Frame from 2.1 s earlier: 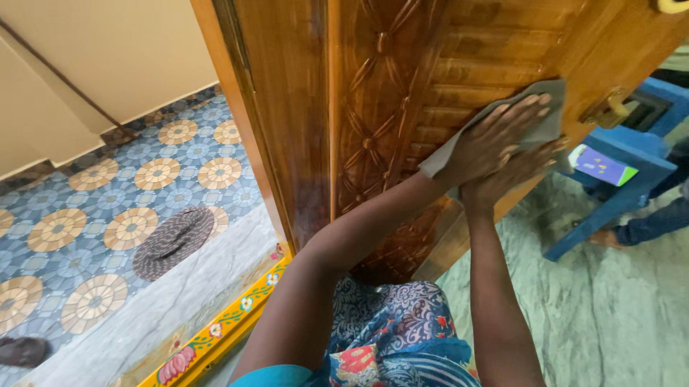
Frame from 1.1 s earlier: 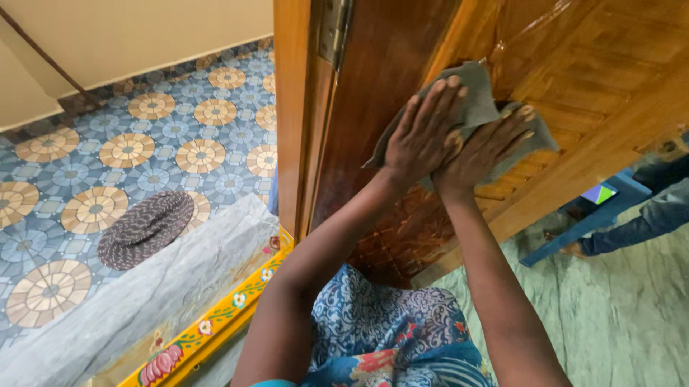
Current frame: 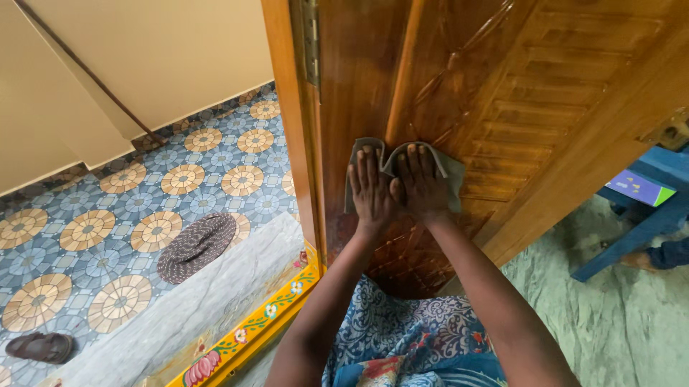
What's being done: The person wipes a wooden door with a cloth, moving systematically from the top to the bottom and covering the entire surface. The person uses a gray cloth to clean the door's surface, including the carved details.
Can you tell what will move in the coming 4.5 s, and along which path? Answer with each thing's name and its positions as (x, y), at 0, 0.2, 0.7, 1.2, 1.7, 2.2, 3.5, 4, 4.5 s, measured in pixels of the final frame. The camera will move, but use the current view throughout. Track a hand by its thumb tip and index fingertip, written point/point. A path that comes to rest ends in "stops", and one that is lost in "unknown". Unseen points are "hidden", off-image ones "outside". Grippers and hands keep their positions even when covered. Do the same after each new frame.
gray cleaning cloth: (403, 174) (429, 171) (535, 158) (526, 64) (416, 36) (410, 49) (629, 69) (556, 89) (470, 68)
left hand: (393, 177)/(372, 152) (429, 174)/(412, 147) (542, 163)/(553, 134) (543, 57)/(539, 0) (398, 29)/outside (401, 46)/outside (676, 83)/outside (566, 107)/(591, 47) (456, 80)/(457, 20)
right hand: (398, 177)/(406, 153) (430, 174)/(442, 151) (521, 172)/(565, 158) (516, 58)/(582, 23) (396, 31)/outside (398, 53)/(391, 0) (582, 94)/(639, 64) (522, 100)/(582, 63) (443, 80)/(469, 36)

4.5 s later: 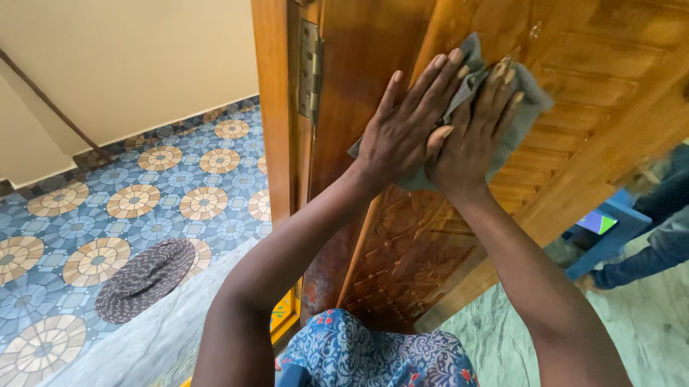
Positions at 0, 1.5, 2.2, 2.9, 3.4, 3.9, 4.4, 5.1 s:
gray cleaning cloth: (468, 113) (424, 128) (440, 111) (414, 147) (396, 196) (397, 210) (391, 187) (481, 201)
left hand: (453, 123)/(458, 68) (369, 22)/outside (421, 170)/(403, 148) (400, 155)/(365, 124) (383, 203)/(352, 181) (364, 200)/(359, 187) (326, 165)/(321, 159) (472, 215)/(463, 186)
right hand: (441, 122)/(470, 84) (415, 117)/(415, 80) (413, 121)/(418, 77) (416, 156)/(454, 123) (395, 204)/(427, 179) (400, 226)/(423, 194) (401, 193)/(423, 157) (500, 204)/(530, 184)

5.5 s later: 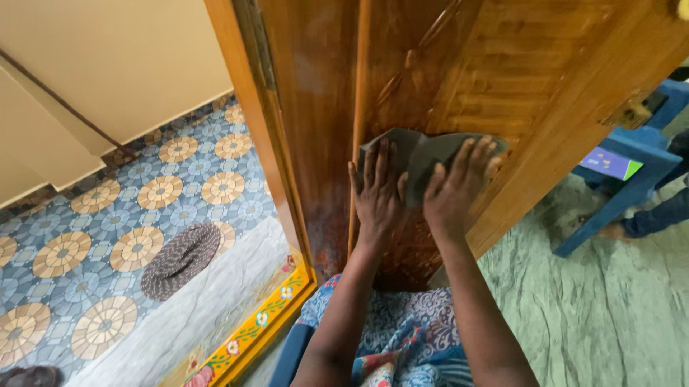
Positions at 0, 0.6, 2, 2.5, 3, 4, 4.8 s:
gray cleaning cloth: (428, 163) (363, 156) (505, 121) (421, 57) (386, 16) (476, 46) (498, 14)
left hand: (405, 174)/(391, 144) (352, 157)/(315, 140) (512, 122)/(533, 89) (371, 72)/(358, 24) (324, 111)/(311, 79) (340, 110)/(323, 76) (489, 18)/outside
right hand: (439, 165)/(469, 140) (372, 169)/(401, 138) (496, 133)/(542, 103) (382, 65)/(393, 15) (375, 19)/outside (486, 21)/outside (499, 17)/outside

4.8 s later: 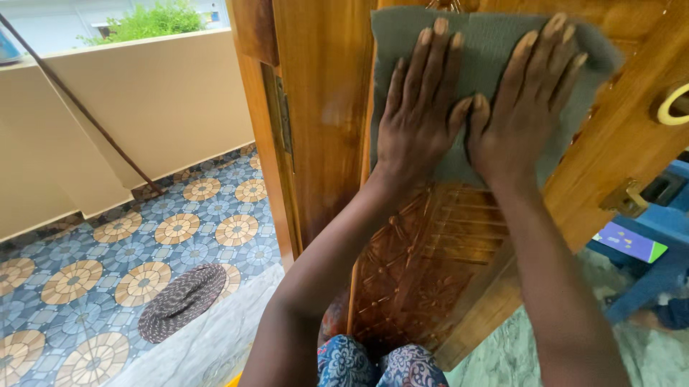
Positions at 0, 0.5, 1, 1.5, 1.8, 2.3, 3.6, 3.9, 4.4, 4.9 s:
gray cleaning cloth: (479, 95) (454, 148) (436, 228) (404, 234) (375, 150) (364, 210) (447, 253) (463, 236) (434, 206) (372, 156)
left hand: (470, 97)/(452, 42) (438, 158)/(428, 117) (422, 236)/(422, 208) (388, 236)/(379, 209) (363, 151)/(333, 118) (349, 211)/(332, 184) (453, 273)/(452, 254) (455, 254)/(453, 224) (395, 215)/(388, 184) (346, 166)/(321, 131)
right hand: (481, 96)/(526, 45) (453, 151)/(499, 112) (435, 226)/(470, 203) (400, 236)/(417, 207) (378, 156)/(402, 123) (365, 223)/(390, 192) (453, 268)/(485, 240) (474, 241)/(510, 220) (404, 185)/(448, 170) (344, 149)/(343, 106)

